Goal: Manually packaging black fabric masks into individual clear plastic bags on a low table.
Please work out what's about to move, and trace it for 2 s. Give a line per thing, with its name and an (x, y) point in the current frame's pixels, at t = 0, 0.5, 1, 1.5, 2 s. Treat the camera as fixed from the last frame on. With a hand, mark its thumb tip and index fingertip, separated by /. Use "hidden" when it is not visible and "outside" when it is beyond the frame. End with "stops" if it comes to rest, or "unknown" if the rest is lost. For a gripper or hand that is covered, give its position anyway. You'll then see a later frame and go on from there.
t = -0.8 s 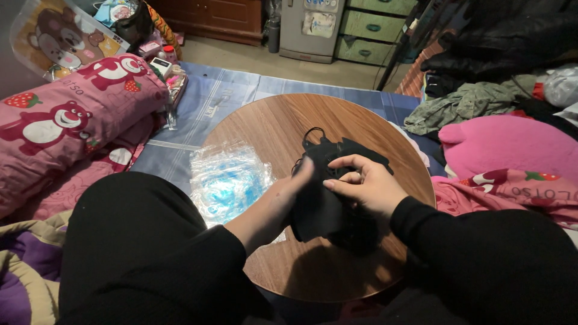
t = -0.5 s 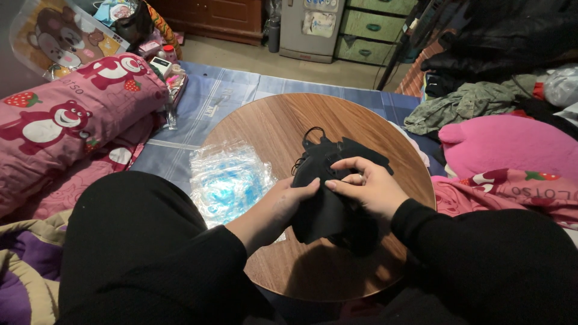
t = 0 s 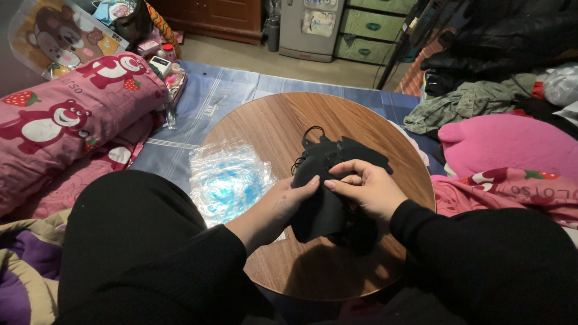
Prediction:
single black fabric mask: (364, 153) (364, 153) (365, 163) (370, 157) (351, 154)
left hand: (325, 174)/(321, 185) (318, 172)/(319, 186) (318, 175)/(318, 190) (319, 176)/(318, 189) (312, 172)/(310, 182)
right hand: (329, 187)/(334, 172) (366, 160)/(375, 162) (375, 172)/(393, 173) (386, 161)/(391, 166) (370, 146)/(378, 146)

